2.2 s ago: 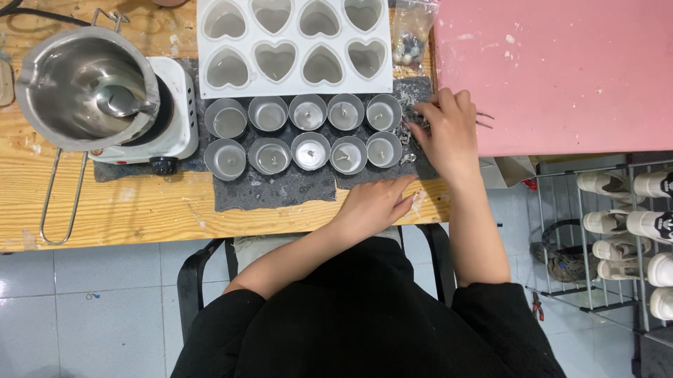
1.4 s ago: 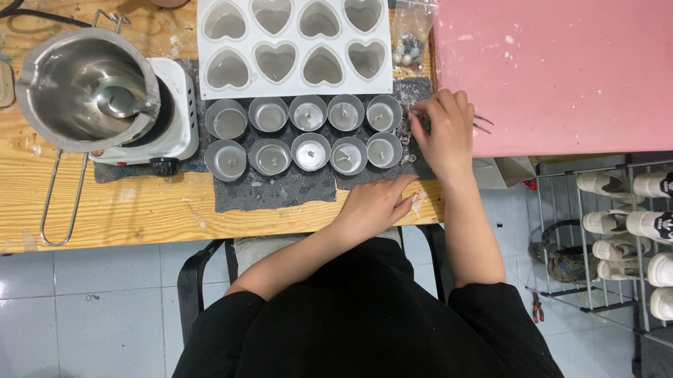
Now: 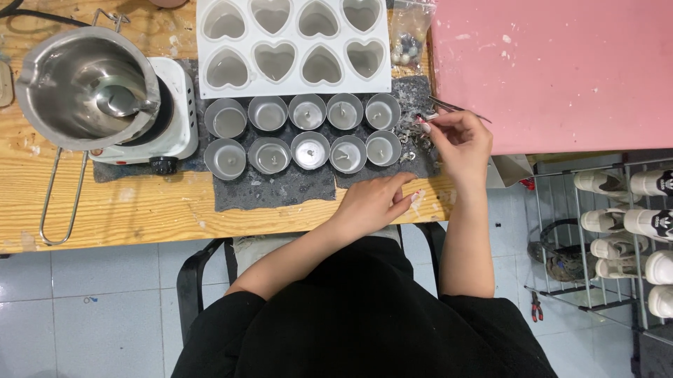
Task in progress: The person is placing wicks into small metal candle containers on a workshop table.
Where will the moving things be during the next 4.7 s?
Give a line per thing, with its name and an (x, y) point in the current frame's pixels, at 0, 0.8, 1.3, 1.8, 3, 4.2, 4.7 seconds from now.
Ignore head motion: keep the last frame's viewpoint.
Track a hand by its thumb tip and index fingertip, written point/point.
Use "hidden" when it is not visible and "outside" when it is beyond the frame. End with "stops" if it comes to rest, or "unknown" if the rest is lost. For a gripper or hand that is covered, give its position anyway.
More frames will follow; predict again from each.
short white wick with metal tab: (422, 121) (417, 142) (421, 147) (417, 146) (394, 166) (360, 165) (348, 163)
left hand: (414, 200)/(414, 178) (417, 150)/(410, 144) (419, 144)/(413, 141) (414, 151)/(412, 159) (381, 157)/(384, 166) (351, 170)/(355, 159) (336, 173)/(335, 156)
right hand: (429, 125)/(438, 121) (418, 157)/(428, 151) (427, 157)/(439, 151) (427, 149)/(430, 145) (402, 165)/(407, 166) (366, 175)/(375, 163) (353, 167)/(360, 158)

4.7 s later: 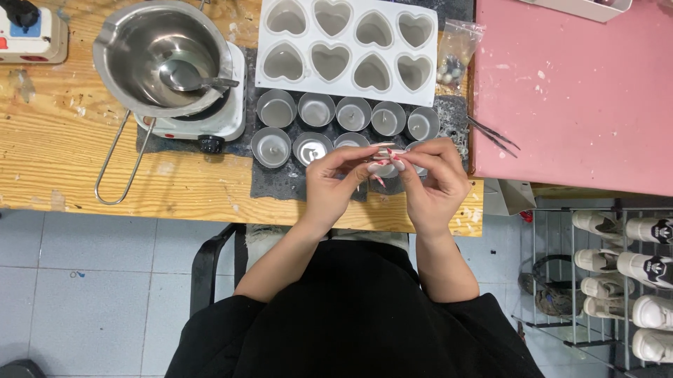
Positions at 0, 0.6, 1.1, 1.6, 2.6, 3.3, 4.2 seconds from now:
short white wick with metal tab: (387, 158) (380, 157) (374, 156) (367, 157) (344, 154) (328, 139) (312, 107)
left hand: (371, 167)/(373, 150) (369, 166)/(369, 151) (367, 164)/(365, 149) (360, 165)/(360, 148) (341, 163)/(340, 148) (329, 162)/(311, 131) (351, 199)/(347, 195)
right hand: (394, 161)/(403, 153) (388, 163)/(395, 148) (384, 161)/(391, 148) (378, 160)/(382, 149) (354, 158)/(350, 145) (348, 141)/(344, 131) (319, 112)/(321, 104)

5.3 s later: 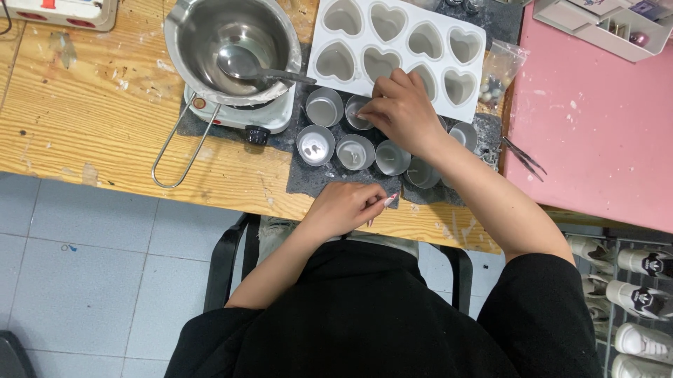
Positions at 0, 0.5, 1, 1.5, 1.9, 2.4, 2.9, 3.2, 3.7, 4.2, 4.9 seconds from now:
short white wick with metal tab: hidden hidden hidden hidden hidden hidden hidden (489, 154) (501, 156) (500, 159) (505, 166)
left hand: (386, 203)/(380, 201) (397, 208)/(394, 203) (451, 219)/(455, 188) (456, 217)/(458, 182) (458, 218)/(460, 181) (479, 206)/(475, 178) (479, 172)/(484, 148) (485, 171)/(491, 147) (492, 170)/(494, 141) (503, 159)/(493, 154) (500, 153)/(495, 172)
right hand: (364, 121)/(367, 115) (483, 128)/(487, 116) (481, 192)/(492, 175) (484, 181)/(492, 172) (482, 167)/(493, 154) (482, 164)/(500, 146) (481, 160)/(491, 148) (493, 157)/(498, 153) (504, 157)/(507, 154) (503, 158)/(505, 161) (526, 165)/(512, 167)

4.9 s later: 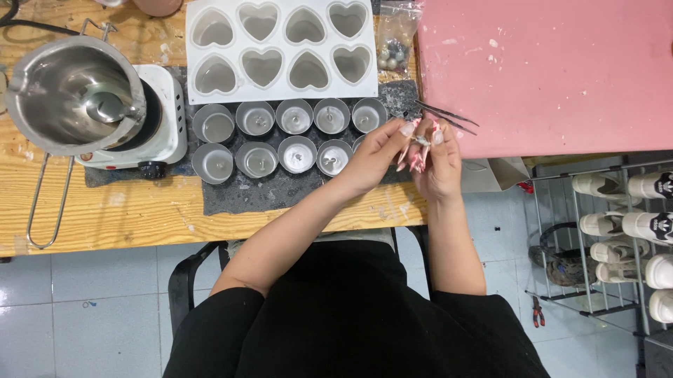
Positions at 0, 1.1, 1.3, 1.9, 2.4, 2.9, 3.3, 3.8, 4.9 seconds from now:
short white wick with metal tab: (419, 140) (408, 123) (410, 138) (402, 118) (404, 117) (406, 121) (408, 128) (410, 150) (419, 155)
small round metal wick tab: (427, 142) hidden hidden (443, 119) (447, 121) (444, 128) (441, 134) stops
left hand: (408, 128)/(412, 148) (402, 131)/(396, 139) (406, 142)/(400, 142) (398, 131)/(391, 136) (400, 125)/(391, 133) (399, 129)/(391, 136) (401, 139)/(397, 141) (408, 142)/(404, 162) (407, 146)/(415, 160)
right hand: (439, 134)/(427, 138) (439, 132)/(428, 134) (422, 139)/(415, 144) (446, 124)/(444, 134) (452, 125)/(456, 131) (422, 133)/(425, 134) (410, 139)/(401, 140) (421, 151)/(408, 158) (435, 152)/(419, 164)

